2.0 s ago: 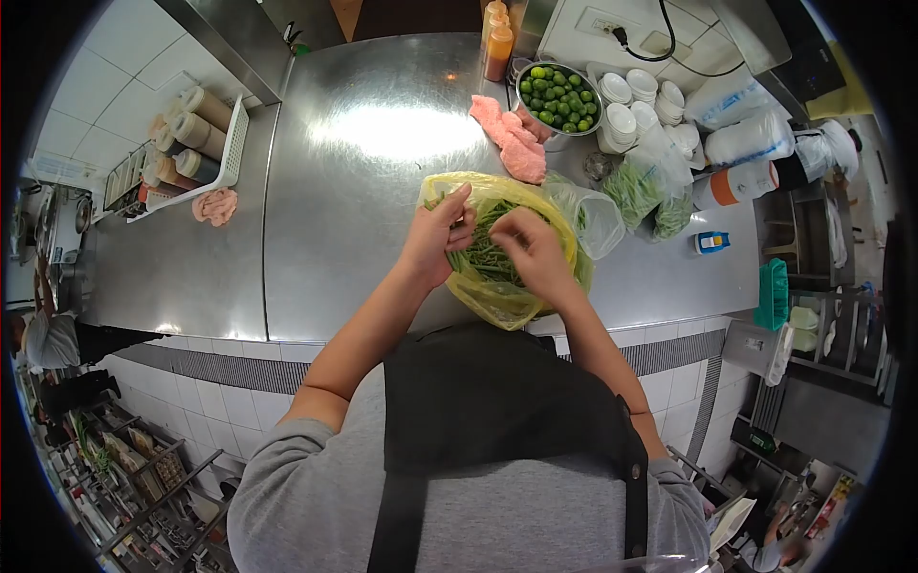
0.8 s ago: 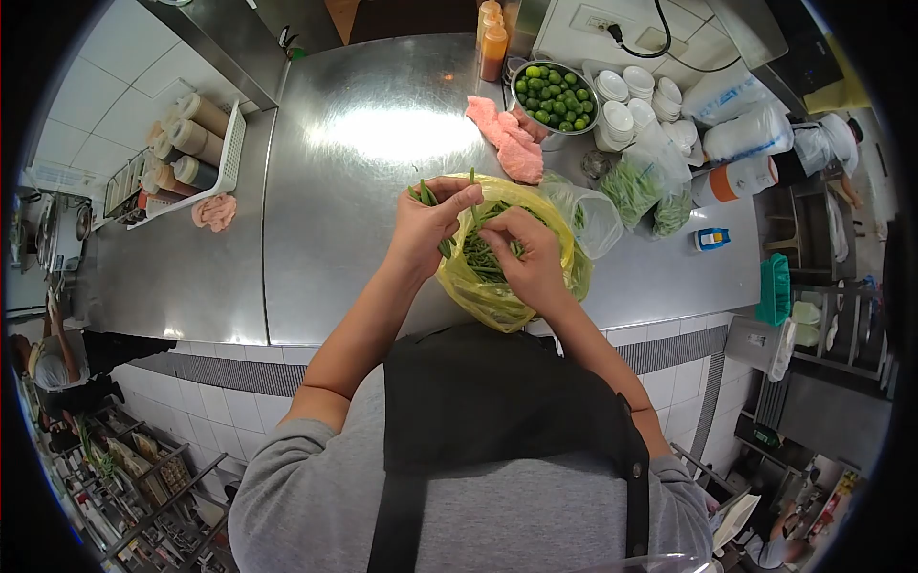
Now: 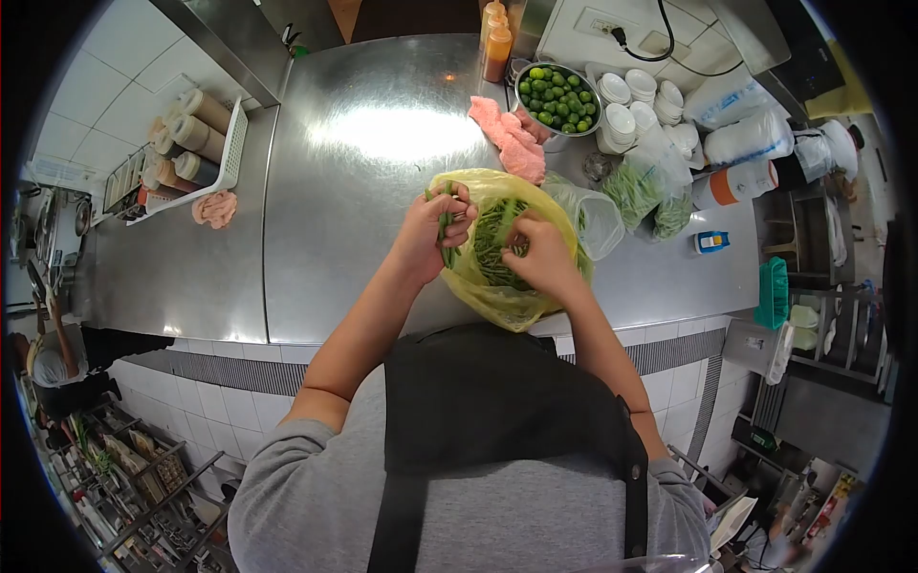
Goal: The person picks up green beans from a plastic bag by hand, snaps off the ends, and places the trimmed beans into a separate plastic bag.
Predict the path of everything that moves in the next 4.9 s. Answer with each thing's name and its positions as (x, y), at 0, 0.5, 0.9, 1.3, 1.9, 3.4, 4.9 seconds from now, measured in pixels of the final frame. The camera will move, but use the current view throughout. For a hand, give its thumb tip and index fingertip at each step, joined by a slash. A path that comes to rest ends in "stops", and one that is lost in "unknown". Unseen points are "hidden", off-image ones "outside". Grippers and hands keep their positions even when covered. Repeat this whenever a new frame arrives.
bunch of green beans: (446, 222) (465, 221) (470, 221) (444, 217) (428, 205) (444, 212) (458, 212)
single green bean: hidden (501, 240) (502, 249) (490, 245) (474, 205) hidden hidden
left hand: (460, 202)/(462, 195) (506, 235)/(499, 229) (512, 236)/(504, 232) (489, 205)/(486, 205) (456, 171)/(459, 172) (487, 196)/(480, 201) (493, 212)/(490, 204)
right hand: (507, 254)/(510, 249) (504, 258)/(509, 246) (513, 229)/(515, 225) (516, 228)/(523, 236) (510, 242)/(509, 244) (508, 238)/(505, 238) (521, 227)/(520, 228)

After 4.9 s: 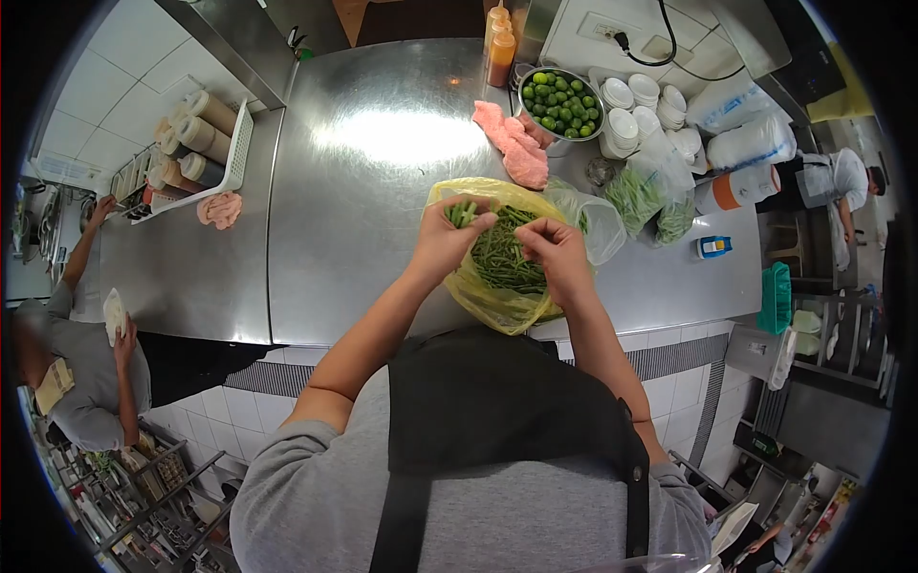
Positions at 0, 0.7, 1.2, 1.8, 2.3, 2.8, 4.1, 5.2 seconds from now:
bunch of green beans: (460, 216) (439, 218) (462, 230) (481, 236) (461, 226) (413, 202) (473, 234) (437, 218)
single green bean: hidden hidden hidden (517, 240) (491, 256) (467, 202) hidden hidden
single green bean: hidden hidden hidden hidden hidden hidden (504, 231) (470, 215)
left hand: (496, 216)/(492, 208) (460, 188)/(463, 185) (481, 196)/(490, 210) (519, 252)/(520, 249) (495, 216)/(499, 220) (454, 181)/(450, 175) (515, 243)/(512, 236) (469, 194)/(468, 202)
right hand: (523, 232)/(522, 232) (519, 233)/(521, 231) (525, 254)/(520, 245) (524, 228)/(527, 226) (526, 225)/(529, 220) (494, 245)/(491, 237) (527, 225)/(522, 224) (502, 243)/(500, 233)

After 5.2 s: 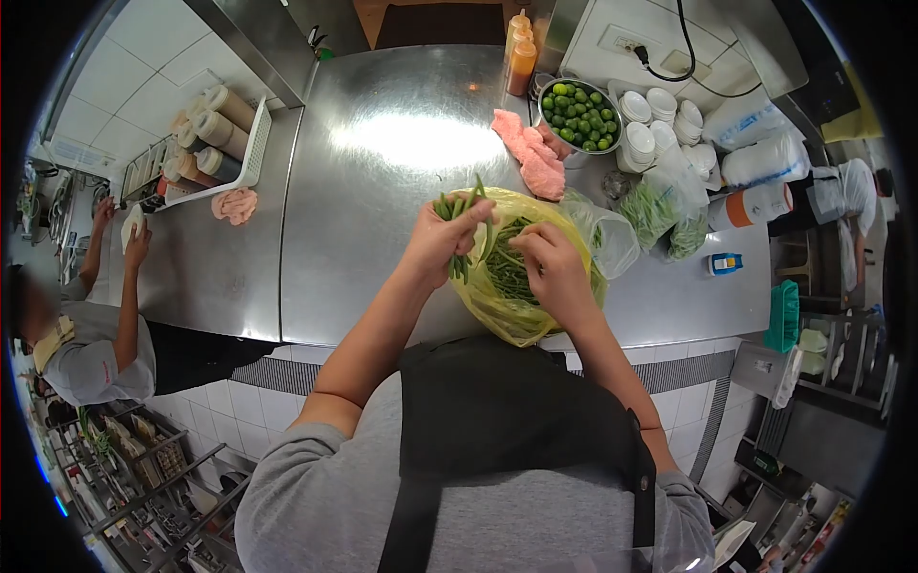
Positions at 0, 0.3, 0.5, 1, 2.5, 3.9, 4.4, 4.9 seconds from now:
bunch of green beans: (455, 226) (443, 218) (442, 219) (451, 235) (462, 221) (479, 226) (478, 315) (482, 299)
single green bean: (488, 225) (482, 207) (481, 208) hidden hidden hidden hidden hidden
left hand: (488, 204)/(486, 211) (470, 189)/(476, 190) (465, 187)/(473, 190) (458, 182)/(456, 210) (492, 196)/(492, 198) (520, 228)/(515, 232) (502, 263)/(502, 277) (517, 268)/(522, 269)
right hand: (518, 254)/(517, 244) (493, 255)/(493, 253) (499, 250)/(499, 252) (527, 251)/(525, 242) (542, 245)/(538, 242) (520, 220)/(530, 220) (531, 282)/(546, 276) (549, 275)/(550, 263)

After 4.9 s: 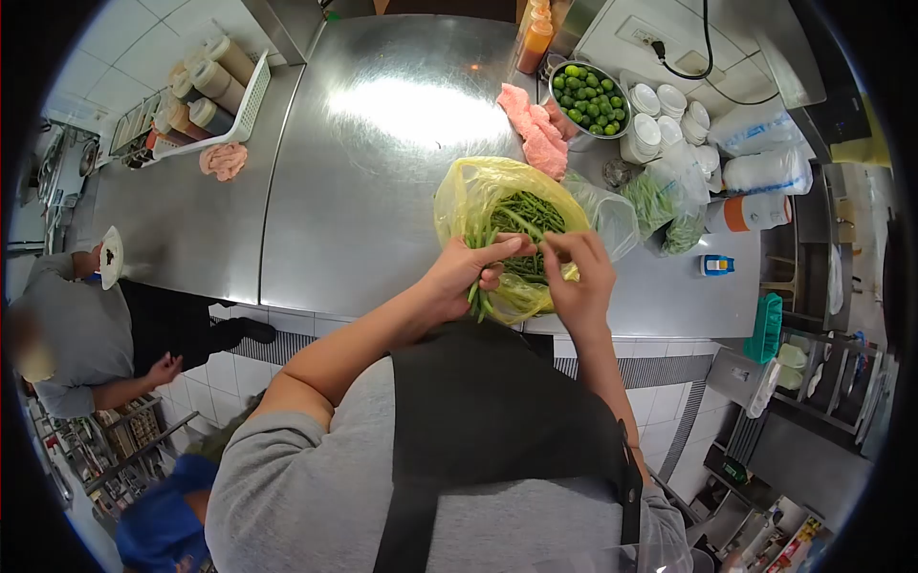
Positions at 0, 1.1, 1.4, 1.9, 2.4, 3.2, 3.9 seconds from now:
bunch of green beans: (478, 269) (457, 231) (439, 218) (462, 222) (506, 301) (494, 236) (460, 210)
left hand: (517, 239)/(521, 241) (498, 220)/(496, 218) (461, 186)/(463, 187) (484, 184)/(478, 184) (516, 255)/(515, 285) (539, 248)/(528, 242) (490, 184)/(481, 184)
right hand: (549, 250)/(552, 237) (538, 244)/(533, 235) (497, 262)/(497, 243) (550, 228)/(555, 235) (526, 225)/(527, 217) (534, 215)/(547, 218) (557, 213)/(560, 215)

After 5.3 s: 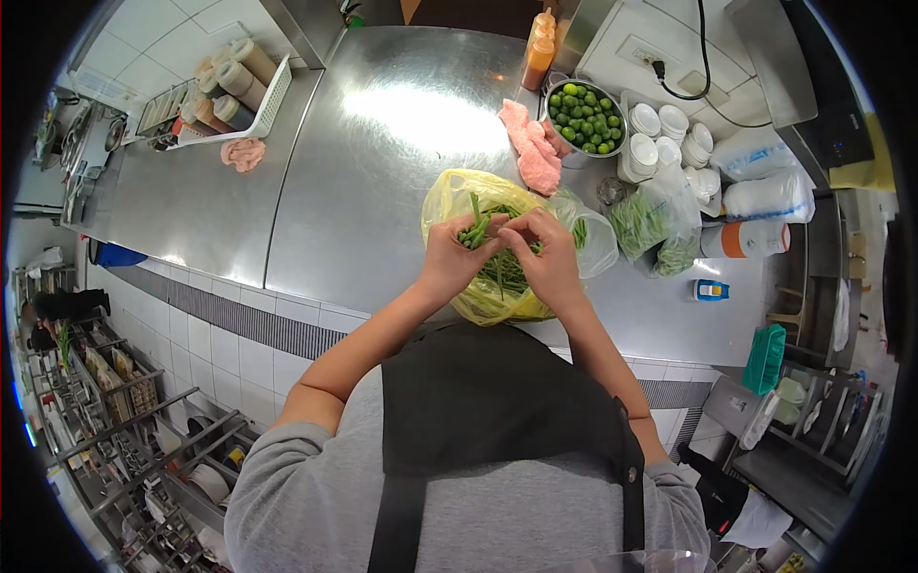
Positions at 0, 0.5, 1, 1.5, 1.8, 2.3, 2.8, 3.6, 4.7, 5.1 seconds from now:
bunch of green beans: (473, 232) (451, 224) (429, 211) (453, 239) (467, 241) (489, 246) (466, 233) (454, 228) (474, 233) (473, 230)
single green bean: (499, 265) (492, 249) (487, 215) hidden hidden hidden hidden hidden hidden hidden
left hand: (504, 239)/(506, 219) (494, 226)/(489, 221) (461, 196)/(460, 192) (469, 205)/(458, 227) (503, 236)/(506, 235) (524, 258)/(521, 256) (506, 235)/(501, 231) (479, 211)/(479, 208) (512, 242)/(512, 237) (511, 238)/(510, 235)
right hand: (506, 233)/(511, 228) (516, 229)/(514, 233) (513, 239)/(513, 234) (537, 264)/(531, 256) (536, 236)/(539, 234) (543, 230)/(548, 231) (527, 235)/(529, 234) (537, 243)/(532, 234) (528, 221)/(524, 223) (536, 225)/(533, 229)

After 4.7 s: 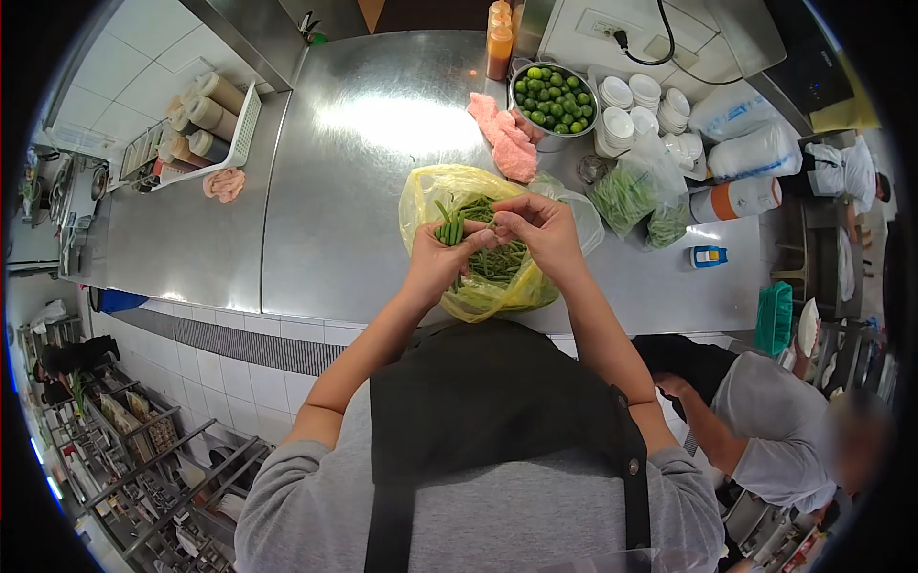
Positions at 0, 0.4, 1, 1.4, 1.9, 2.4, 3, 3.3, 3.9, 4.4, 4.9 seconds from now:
bunch of green beans: (450, 231) (449, 228) (428, 226) (424, 230) (430, 231) (461, 220) (444, 252) (383, 205) (423, 203) (422, 221) (437, 232)
left hand: (489, 234)/(489, 229) (488, 230)/(488, 228) (458, 213)/(460, 214) (433, 200)/(436, 208) (453, 213)/(455, 213) (489, 225)/(491, 223) (481, 252)/(481, 251) (414, 180)/(421, 179) (454, 179)/(458, 173) (423, 184)/(433, 186) (447, 196)/(451, 212)
right hand: (502, 211)/(498, 213) (510, 214)/(508, 218) (456, 282)/(458, 278) (497, 258)/(486, 247) (499, 230)/(497, 219) (489, 231)/(496, 214) (490, 244)/(490, 248) (494, 247)/(495, 244) (469, 234)/(472, 240) (513, 213)/(507, 220) (513, 242)/(516, 237)

